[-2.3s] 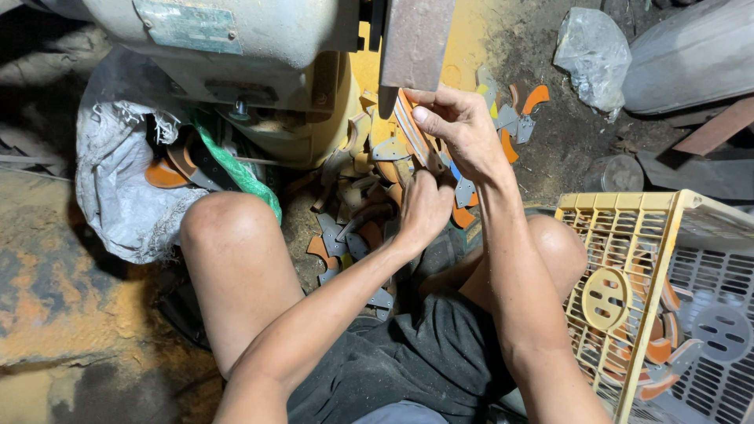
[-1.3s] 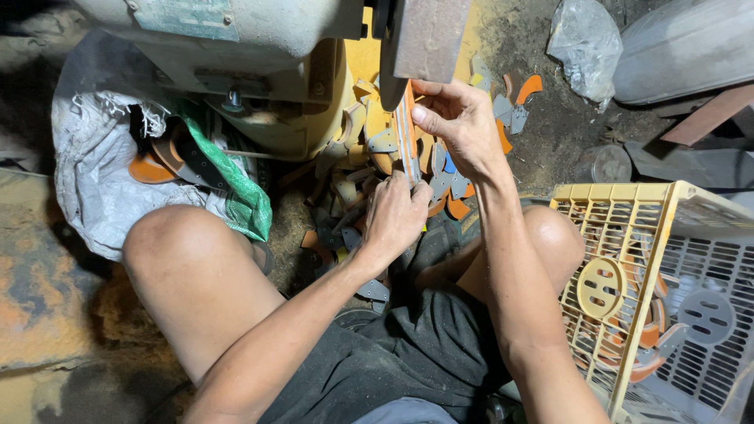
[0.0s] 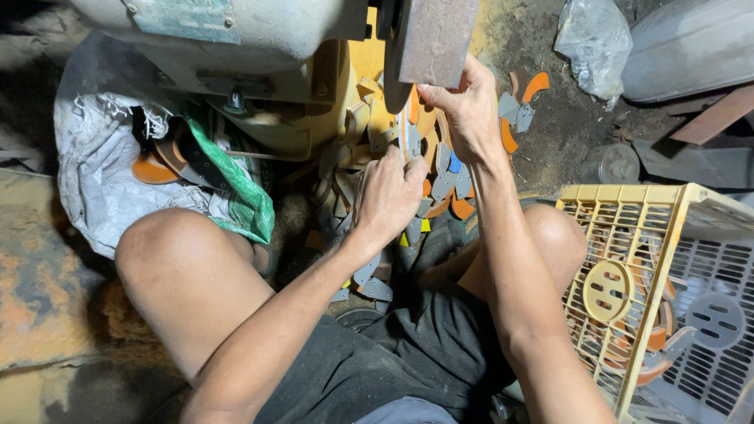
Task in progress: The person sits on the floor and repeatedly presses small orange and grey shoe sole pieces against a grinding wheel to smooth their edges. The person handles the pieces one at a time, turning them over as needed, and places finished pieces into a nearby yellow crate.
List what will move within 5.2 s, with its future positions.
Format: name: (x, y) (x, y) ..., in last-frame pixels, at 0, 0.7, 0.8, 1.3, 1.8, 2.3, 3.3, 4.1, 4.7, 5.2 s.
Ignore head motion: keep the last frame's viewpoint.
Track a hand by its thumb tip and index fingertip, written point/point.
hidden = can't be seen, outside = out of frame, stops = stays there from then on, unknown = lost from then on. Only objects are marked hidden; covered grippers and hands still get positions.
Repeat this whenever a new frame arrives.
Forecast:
curved orange and grey piece: (408, 120) (411, 116) (401, 136) (442, 126) (433, 108) (436, 101) (421, 92) stops
left hand: (415, 156)/(404, 175) (386, 155)/(380, 148) (368, 162)/(363, 152) (398, 209)/(377, 189) (425, 152)/(426, 139) (426, 131)/(432, 138) (414, 113)/(421, 124) (405, 104)/(416, 118) (412, 112)/(422, 117) (404, 106)/(417, 118)
right hand: (418, 88)/(424, 61) (436, 96)/(432, 50) (442, 136)/(412, 102) (428, 142)/(432, 146) (445, 102)/(439, 112) (461, 88)/(443, 90) (452, 76)/(439, 84) (443, 80)/(430, 82) (451, 78)/(436, 85) (442, 73)/(431, 81)

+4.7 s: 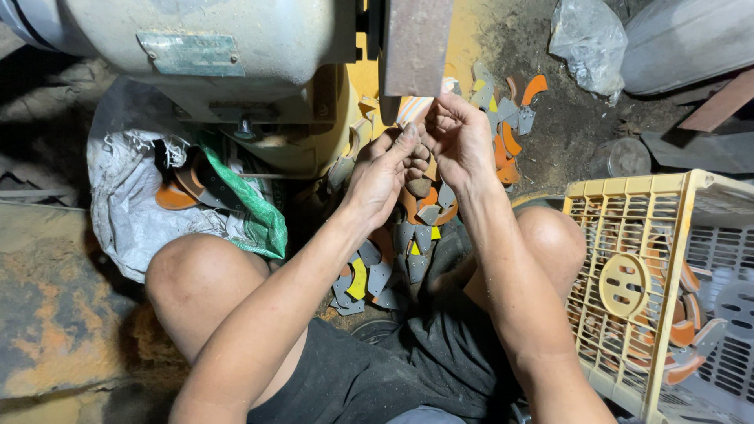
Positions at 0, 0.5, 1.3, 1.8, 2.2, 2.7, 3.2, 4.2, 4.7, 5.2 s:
curved orange and grey piece: (417, 106) (416, 106) (410, 106) (401, 109) (398, 112) (397, 122) (395, 129) (441, 167) (407, 123) (403, 121)
left hand: (410, 129)/(421, 133) (402, 125)/(416, 134) (402, 123)/(416, 138) (403, 123)/(420, 134) (407, 127)/(422, 138) (408, 138)/(425, 150) (408, 151)/(424, 161) (404, 191)/(396, 160) (393, 152)/(369, 180) (393, 142)/(372, 162)
right hand: (446, 94)/(433, 101) (438, 91)/(427, 99) (421, 89)/(431, 94) (411, 90)/(417, 86) (405, 96)/(409, 84) (395, 107)/(395, 82) (390, 121)/(388, 98) (466, 105)/(437, 152) (413, 129)/(429, 92) (411, 118)/(429, 77)

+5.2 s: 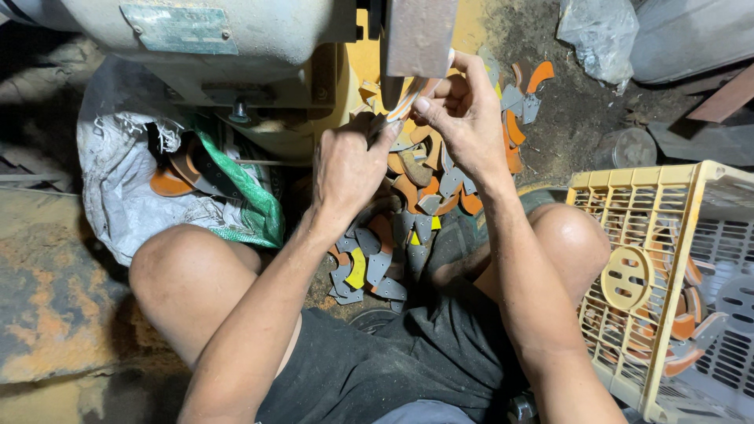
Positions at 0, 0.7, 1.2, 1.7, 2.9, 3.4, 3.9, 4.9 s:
curved orange and grey piece: (408, 102) (407, 100) (402, 102) (397, 106) (390, 115) (383, 141) (416, 129) (404, 114)
left hand: (397, 125)/(374, 146) (396, 124)/(377, 143) (391, 127)/(377, 136) (385, 129)/(371, 141) (371, 143)/(360, 152) (365, 166)/(355, 160) (381, 146)/(378, 141) (376, 121)/(376, 124)
right hand: (416, 99)/(436, 55) (414, 97)/(428, 65) (410, 100)/(422, 70) (404, 105)/(416, 78) (390, 121)/(397, 99) (386, 147)/(393, 125) (422, 126)/(426, 92) (419, 105)/(429, 50)

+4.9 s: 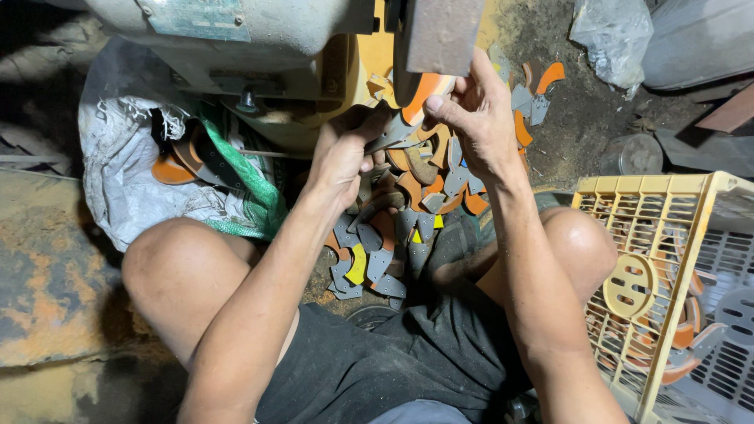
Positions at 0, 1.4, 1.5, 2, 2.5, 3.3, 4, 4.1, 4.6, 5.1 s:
curved orange and grey piece: (412, 110) (404, 116) (404, 115) (398, 125) (408, 138) (411, 107) (399, 121) (397, 124) (233, 165) (164, 173)
left hand: (383, 116)/(383, 120) (360, 115)/(360, 123) (359, 115)/(359, 124) (356, 119)/(358, 126) (363, 138)/(358, 116) (368, 104)/(370, 105) (355, 113)/(357, 118) (354, 116)/(356, 122) (225, 155)/(205, 150) (108, 155)/(101, 146)
right hand: (429, 101)/(440, 45) (402, 123)/(431, 79) (400, 125)/(431, 80) (395, 137)/(429, 93) (407, 150)/(427, 104) (414, 107)/(434, 61) (392, 130)/(424, 92) (390, 133)/(422, 95) (405, 196)/(405, 167) (385, 206)/(395, 168)

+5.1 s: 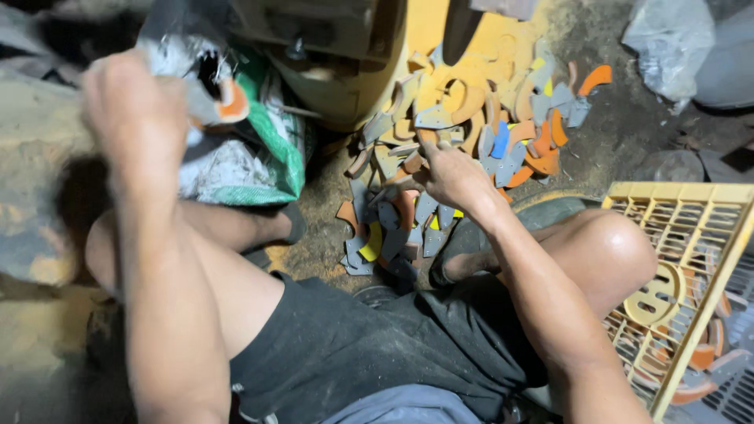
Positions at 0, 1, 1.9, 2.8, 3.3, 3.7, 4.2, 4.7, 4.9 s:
curved orange and grey piece: (212, 106) (219, 107) (227, 105) stops
curved orange and grey piece: hidden (390, 184) (459, 148) (501, 81) (502, 87) (487, 94) (478, 86) stops
left hand: (158, 84)/(152, 74) (275, 113)/(227, 84) (453, 178)/(429, 162) (511, 115)/(519, 116) (512, 115)/(517, 124) (484, 146)/(477, 140) (445, 159)/(457, 153) (501, 119)/(491, 101) (506, 121)/(497, 102)
right hand: (413, 181)/(428, 145) (398, 185)/(400, 180) (471, 125)/(461, 118) (486, 29)/(478, 23) (487, 34)/(480, 27) (514, 67)/(497, 70) (507, 62)/(508, 37) (483, 59)/(477, 38) (486, 59)/(479, 40)

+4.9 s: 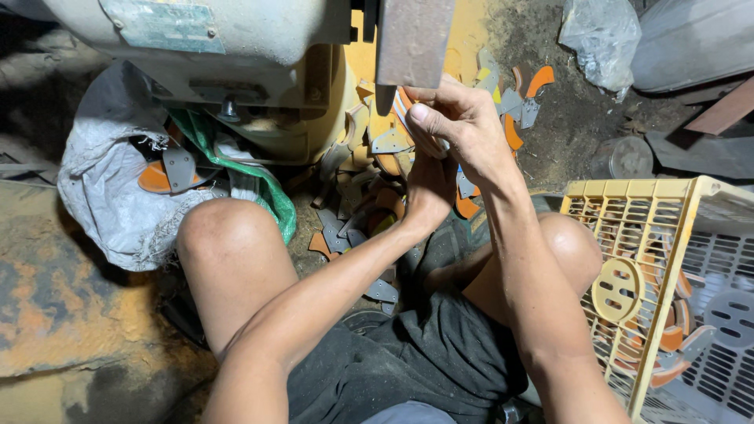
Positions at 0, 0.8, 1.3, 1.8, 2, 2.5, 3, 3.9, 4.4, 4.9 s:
curved orange and grey piece: (415, 125) (418, 129) (412, 134) (403, 136) (401, 135) (400, 132) (398, 127) (398, 117) (405, 118) (403, 160)
left hand: (454, 155)/(444, 137) (442, 198)/(442, 203) (441, 187)/(435, 206) (430, 185)/(417, 207) (424, 183)/(410, 208) (418, 174)/(407, 196) (414, 164)/(402, 187) (411, 146)/(402, 171) (370, 151)/(367, 151) (372, 174)/(354, 142)
right hand: (415, 113)/(407, 92) (415, 109)/(405, 87) (410, 113)/(403, 86) (406, 120)/(401, 88) (406, 123)/(405, 87) (403, 112)/(404, 83) (401, 101)/(405, 76) (409, 88)/(410, 57) (432, 105)/(424, 63) (425, 202)/(422, 189)

